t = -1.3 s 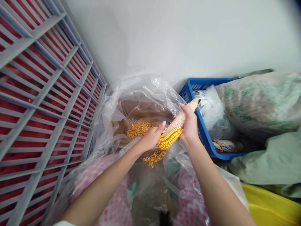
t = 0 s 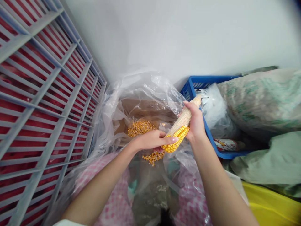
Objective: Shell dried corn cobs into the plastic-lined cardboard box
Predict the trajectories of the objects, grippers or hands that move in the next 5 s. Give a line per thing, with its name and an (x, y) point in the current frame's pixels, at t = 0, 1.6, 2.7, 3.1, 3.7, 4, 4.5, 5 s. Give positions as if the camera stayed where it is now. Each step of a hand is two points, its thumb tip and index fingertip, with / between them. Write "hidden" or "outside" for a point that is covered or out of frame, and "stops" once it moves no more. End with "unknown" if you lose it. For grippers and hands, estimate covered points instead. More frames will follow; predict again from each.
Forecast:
dried corn cob: (181, 124) (184, 122) (181, 122) (178, 122) (175, 122) (171, 126) (177, 126) (170, 129)
left hand: (178, 140)/(168, 148) (166, 122)/(166, 137) (166, 122)/(162, 137) (157, 114)/(162, 130) (162, 117)/(162, 131) (163, 120)/(160, 136) (159, 113)/(164, 125) (164, 121)/(162, 135)
right hand: (187, 102)/(187, 109) (194, 100)/(193, 107) (190, 102)/(190, 108) unknown

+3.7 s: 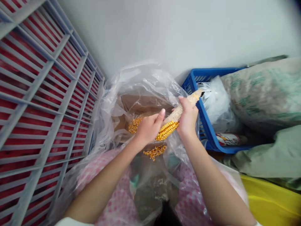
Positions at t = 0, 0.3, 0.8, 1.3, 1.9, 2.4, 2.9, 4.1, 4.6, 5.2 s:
dried corn cob: (176, 116) (172, 120) (178, 121) (171, 124) (176, 119) (176, 121) (175, 119) (173, 124) (177, 118) (176, 123)
left hand: (162, 112)/(163, 126) (164, 114)/(160, 131) (159, 107)/(164, 120) (164, 115)/(162, 130) (168, 111)/(168, 127) (161, 109)/(165, 123) (168, 116)/(164, 130) (161, 108)/(165, 127) (168, 111)/(167, 130) (158, 107)/(163, 126)
right hand: (180, 98)/(181, 105) (174, 103)/(175, 109) (181, 103)/(180, 109) (171, 111)/(173, 116) (173, 107)/(175, 115) (180, 102)/(180, 111) (176, 105)/(179, 113) (170, 111)/(175, 117) (178, 105)/(182, 111) (175, 110)/(179, 114)

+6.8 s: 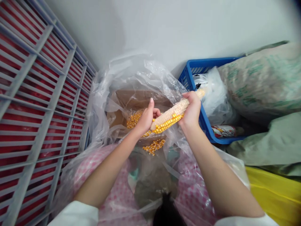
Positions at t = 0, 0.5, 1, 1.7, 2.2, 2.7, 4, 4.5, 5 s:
dried corn cob: (176, 113) (176, 109) (180, 108) (173, 109) (168, 112) (169, 109) (166, 118) (165, 111) (168, 112)
left hand: (149, 98)/(156, 117) (160, 106)/(161, 119) (143, 98)/(155, 109) (141, 93)/(152, 106) (153, 100)/(158, 111) (160, 105)/(157, 117) (155, 102)/(160, 120) (159, 107)/(161, 121) (151, 98)/(161, 110)
right hand: (185, 94)/(187, 98) (185, 93)/(187, 99) (193, 93)/(196, 98) (186, 96)/(187, 101) (179, 100)/(179, 104) (177, 96)/(178, 100) (166, 104)/(168, 108) (162, 102)/(165, 109) (167, 99)/(170, 106)

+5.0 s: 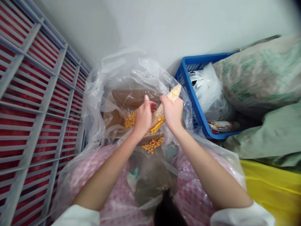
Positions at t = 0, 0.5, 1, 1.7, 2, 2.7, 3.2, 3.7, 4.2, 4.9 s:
dried corn cob: (164, 110) (163, 111) (167, 108) (163, 109) (164, 110) (133, 98) (120, 95) (119, 90) (118, 89) (127, 93)
small green-handled screwdriver: hidden hidden hidden hidden hidden (165, 95) (157, 118) (153, 122) stops
left hand: (146, 97)/(158, 108) (138, 95)/(154, 110) (157, 107)/(155, 123) (155, 106)/(155, 122) (157, 107)/(155, 123) (127, 87)/(139, 95) (107, 82)/(128, 77) (107, 80)/(125, 78) (111, 81)/(126, 81) (125, 90)/(134, 93)
right hand: (162, 97)/(165, 104) (163, 95)/(166, 102) (170, 95)/(173, 100) (165, 96)/(168, 102) (166, 98)/(170, 104) (162, 97)/(156, 95) (148, 116)/(144, 118) (146, 119)/(144, 120) (147, 119)/(146, 124) (146, 121)/(148, 127)

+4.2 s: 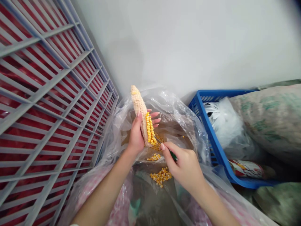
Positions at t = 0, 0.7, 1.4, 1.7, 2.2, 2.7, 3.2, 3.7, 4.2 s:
dried corn cob: (143, 117) (149, 121) (140, 131) (140, 134) (140, 133) (138, 134) (140, 135) (144, 137) (148, 138)
small green-handled screwdriver: (169, 153) (167, 153) (167, 154) (166, 151) (165, 152) (168, 149) (167, 149) (172, 149) (174, 148)
left hand: (140, 112)/(150, 111) (148, 119)/(154, 121) (136, 109)/(138, 116) (124, 108)/(128, 122) (122, 111)/(125, 122) (111, 109)/(120, 128) (116, 111)/(122, 126) (122, 118)/(125, 128) (128, 121)/(130, 128)
right hand: (164, 148)/(162, 152) (162, 149)/(162, 155) (162, 150)/(164, 156) (161, 146)/(163, 154) (161, 146)/(164, 155) (163, 142)/(168, 155) (165, 143)/(166, 155) (170, 141)/(173, 155) (171, 139)/(174, 155)

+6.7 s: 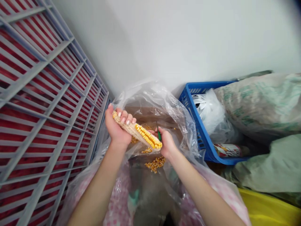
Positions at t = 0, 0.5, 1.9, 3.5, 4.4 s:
dried corn cob: (138, 131) (151, 122) (179, 135) (193, 131) (193, 134)
small green-handled screwdriver: (159, 134) hidden hidden (216, 109) (209, 107)
left hand: (112, 105)/(120, 119) (141, 119)/(157, 122) (173, 135)/(170, 147) (175, 139)/(180, 138) (180, 146)/(180, 150)
right hand: (156, 130)/(155, 132) (168, 124)/(163, 129) (192, 112)/(190, 116) (215, 109)/(217, 115) (210, 108)/(211, 112)

